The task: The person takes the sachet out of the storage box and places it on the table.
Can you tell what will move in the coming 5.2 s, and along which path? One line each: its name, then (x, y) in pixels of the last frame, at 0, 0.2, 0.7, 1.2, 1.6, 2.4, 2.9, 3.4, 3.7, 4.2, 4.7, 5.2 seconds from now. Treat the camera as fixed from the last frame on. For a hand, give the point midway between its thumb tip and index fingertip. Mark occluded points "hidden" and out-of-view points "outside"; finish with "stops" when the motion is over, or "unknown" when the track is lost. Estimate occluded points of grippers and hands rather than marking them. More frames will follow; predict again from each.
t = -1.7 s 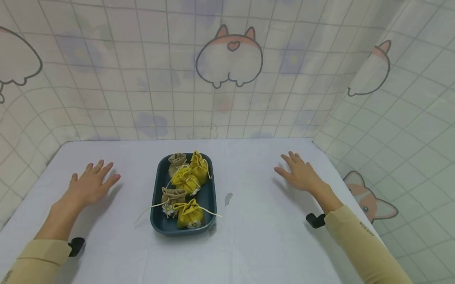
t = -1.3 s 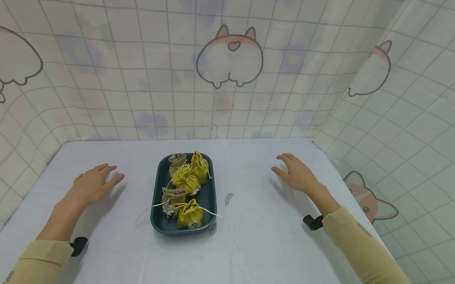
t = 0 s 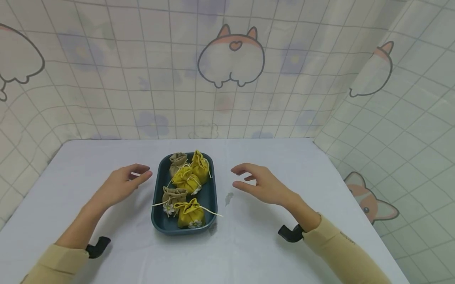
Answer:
yellow drawstring sachet: (191, 215) (191, 215) (191, 215) (188, 215) (188, 215) (191, 212) (204, 197) (229, 178) (248, 171) (264, 163) (268, 163) (269, 163)
left hand: (154, 170) (158, 171) (163, 175) stops
right hand: (231, 178) (223, 184) (204, 199) (192, 205) (189, 207) (193, 200) (208, 185) (233, 167) (251, 160) (266, 154) stops

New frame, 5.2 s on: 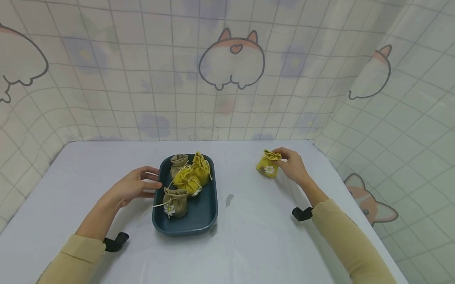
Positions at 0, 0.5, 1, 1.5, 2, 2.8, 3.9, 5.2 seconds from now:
brown burlap sachet: (176, 204) (176, 204) (176, 204) (176, 204) (176, 204) (175, 203) (180, 204) (216, 180)
right hand: (270, 156) (268, 149) (246, 156) (226, 169) (201, 185) (182, 195) (183, 191) (221, 168)

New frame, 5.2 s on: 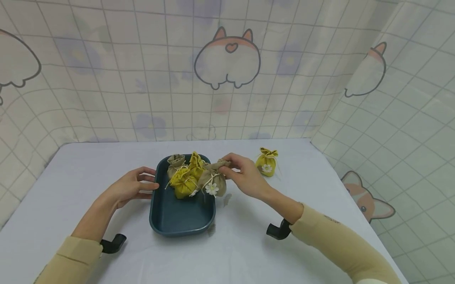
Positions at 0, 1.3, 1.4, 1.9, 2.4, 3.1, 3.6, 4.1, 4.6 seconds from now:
brown burlap sachet: (213, 180) (260, 174) stops
right hand: (218, 168) (266, 161) (267, 161) (270, 160) (268, 152) (243, 152) (223, 155) (206, 160) (198, 162)

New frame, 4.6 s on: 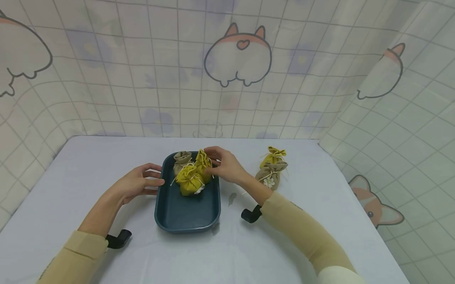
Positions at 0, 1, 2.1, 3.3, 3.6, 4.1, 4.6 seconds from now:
yellow drawstring sachet: (204, 166) (204, 167) (216, 158) (250, 162) (250, 165) stops
right hand: (204, 160) (200, 157) (216, 145) (249, 150) (251, 151) (251, 154) (252, 149)

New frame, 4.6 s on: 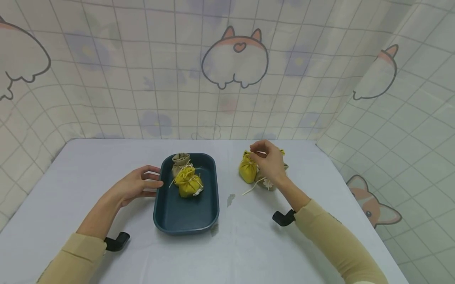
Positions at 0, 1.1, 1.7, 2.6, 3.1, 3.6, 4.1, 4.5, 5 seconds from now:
yellow drawstring sachet: (188, 183) (188, 183) (187, 182) (188, 186) (189, 186) (199, 178) (216, 172) (229, 171) (241, 178)
right hand: (250, 150) (210, 164) (192, 175) (189, 180) (193, 177) (204, 169) (221, 163) (233, 163) (244, 169)

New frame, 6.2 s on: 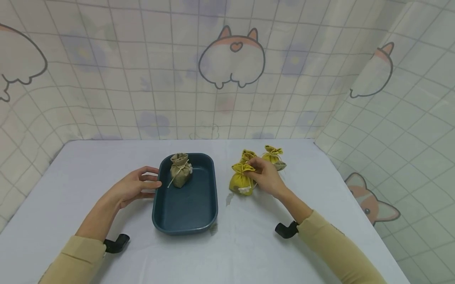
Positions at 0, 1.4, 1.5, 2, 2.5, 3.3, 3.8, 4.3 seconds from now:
right hand: (243, 169) (212, 158) (207, 158) (190, 158) (185, 159) (183, 163) stops

